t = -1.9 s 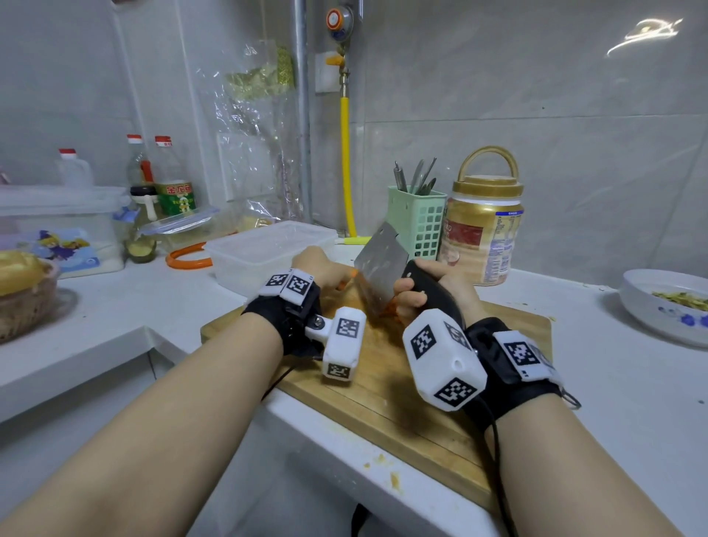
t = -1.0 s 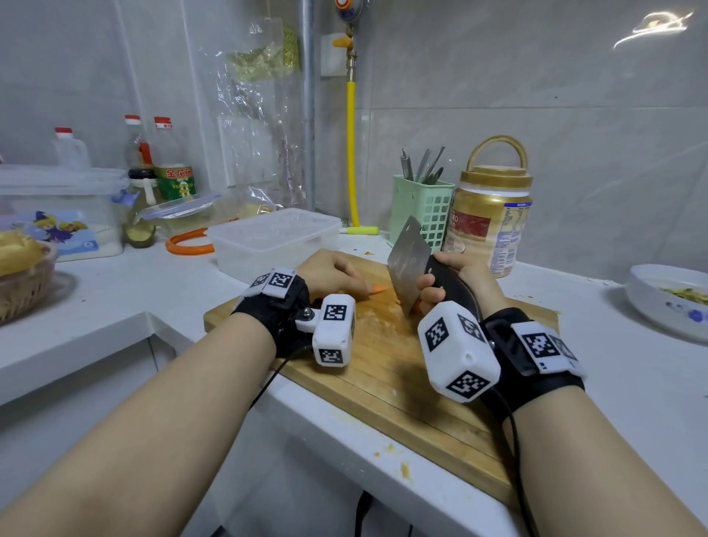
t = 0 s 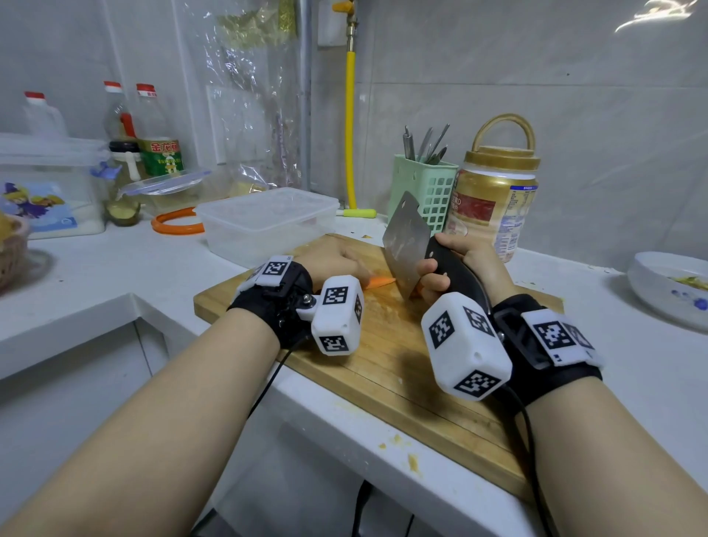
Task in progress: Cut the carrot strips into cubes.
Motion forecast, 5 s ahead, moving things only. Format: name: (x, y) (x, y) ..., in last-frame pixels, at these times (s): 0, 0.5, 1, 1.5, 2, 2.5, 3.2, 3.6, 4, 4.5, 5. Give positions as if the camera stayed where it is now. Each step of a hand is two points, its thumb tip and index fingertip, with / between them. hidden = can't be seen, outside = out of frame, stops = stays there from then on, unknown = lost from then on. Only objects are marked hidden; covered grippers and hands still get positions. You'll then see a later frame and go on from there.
cleaver with black handle: (412, 242) (401, 247) (388, 243) (395, 243) (392, 245) (391, 245) (396, 240) (391, 245) (385, 244) (396, 245) (388, 243)
right hand: (430, 237)/(426, 255) (424, 249)/(422, 259) (396, 241)/(398, 258) (407, 239)/(404, 258) (414, 247)/(416, 259) (412, 247)/(411, 261) (417, 240)/(416, 258) (407, 242)/(407, 260) (396, 243)/(391, 261) (408, 243)/(407, 259) (404, 243)/(408, 259)

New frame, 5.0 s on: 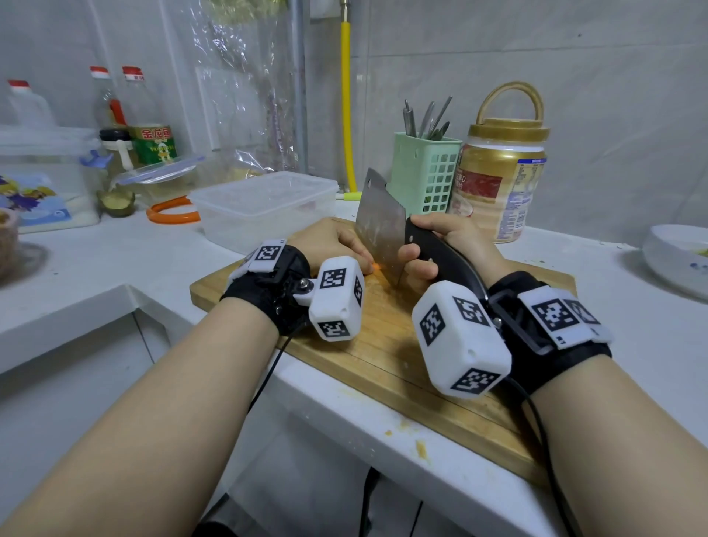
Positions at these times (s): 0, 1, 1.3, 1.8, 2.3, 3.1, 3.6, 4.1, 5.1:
right hand: (406, 221)/(411, 238) (403, 224)/(401, 242) (413, 218)/(415, 236) (408, 220)/(409, 238) (395, 222)/(392, 240) (413, 216)/(414, 233) (404, 220)/(403, 238) stops

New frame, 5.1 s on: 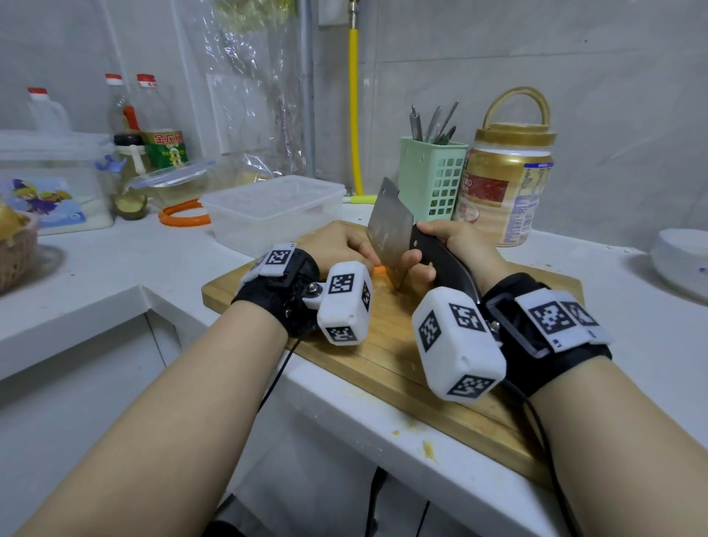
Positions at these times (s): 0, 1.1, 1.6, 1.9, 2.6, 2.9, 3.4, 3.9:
right hand: (410, 229)/(407, 245) (406, 225)/(403, 243) (409, 228)/(405, 245) (415, 227)/(411, 245) (406, 227)/(405, 244) (399, 226)/(394, 243) (394, 228)/(392, 242) (405, 226)/(400, 243)

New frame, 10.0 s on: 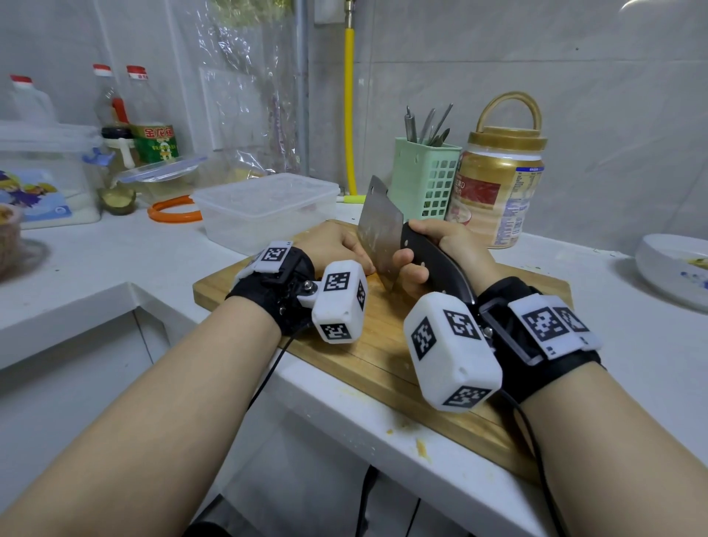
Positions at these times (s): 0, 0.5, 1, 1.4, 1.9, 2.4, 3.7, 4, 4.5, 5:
cleaver with black handle: (387, 228) (381, 227) (380, 227) (397, 224) (389, 231) (417, 222) (502, 198) (499, 192) (452, 204) (413, 231)
orange carrot strip: hidden hidden hidden hidden hidden hidden hidden (447, 271) (374, 233) (371, 248)
left hand: (372, 270)/(372, 271) (374, 269)/(373, 272) (375, 269)/(370, 274) (381, 268)/(379, 269) (363, 255)/(361, 255) (365, 255)/(362, 256) (454, 265)/(436, 266) (449, 265)/(420, 262) (379, 238)/(366, 249) (357, 256)/(350, 258)
right hand: (403, 226)/(402, 244) (390, 228)/(388, 238) (390, 231)/(387, 246) (410, 223)/(408, 241) (406, 228)/(401, 246) (438, 215)/(438, 232) (513, 199)/(505, 220) (509, 196)/(500, 218) (475, 200)/(475, 226) (435, 226)/(430, 247)

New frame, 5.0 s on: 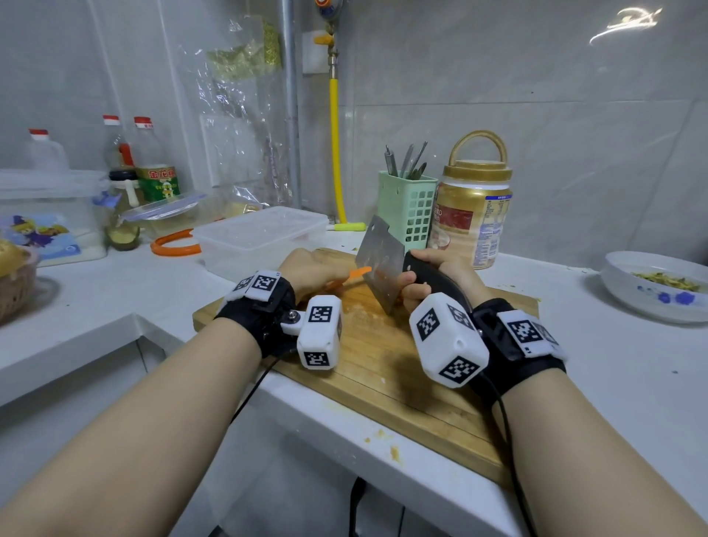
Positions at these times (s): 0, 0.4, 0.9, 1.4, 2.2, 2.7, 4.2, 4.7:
cleaver with black handle: (387, 259) (389, 256) (382, 253) (373, 256) (376, 253) (372, 253) (379, 257) (371, 255)
orange carrot strip: (354, 275) (363, 292) stops
left hand: (341, 282)/(335, 285) (359, 293)/(350, 293) (356, 293)/(355, 293) (353, 293)/(353, 293) (354, 295)/(356, 291) stops
right hand: (407, 253)/(402, 273) (406, 251)/(401, 269) (401, 251)/(398, 270) (386, 254)/(392, 273) (393, 252)/(392, 272) (387, 254)/(384, 273) (395, 251)/(395, 270) (387, 253)/(388, 271)

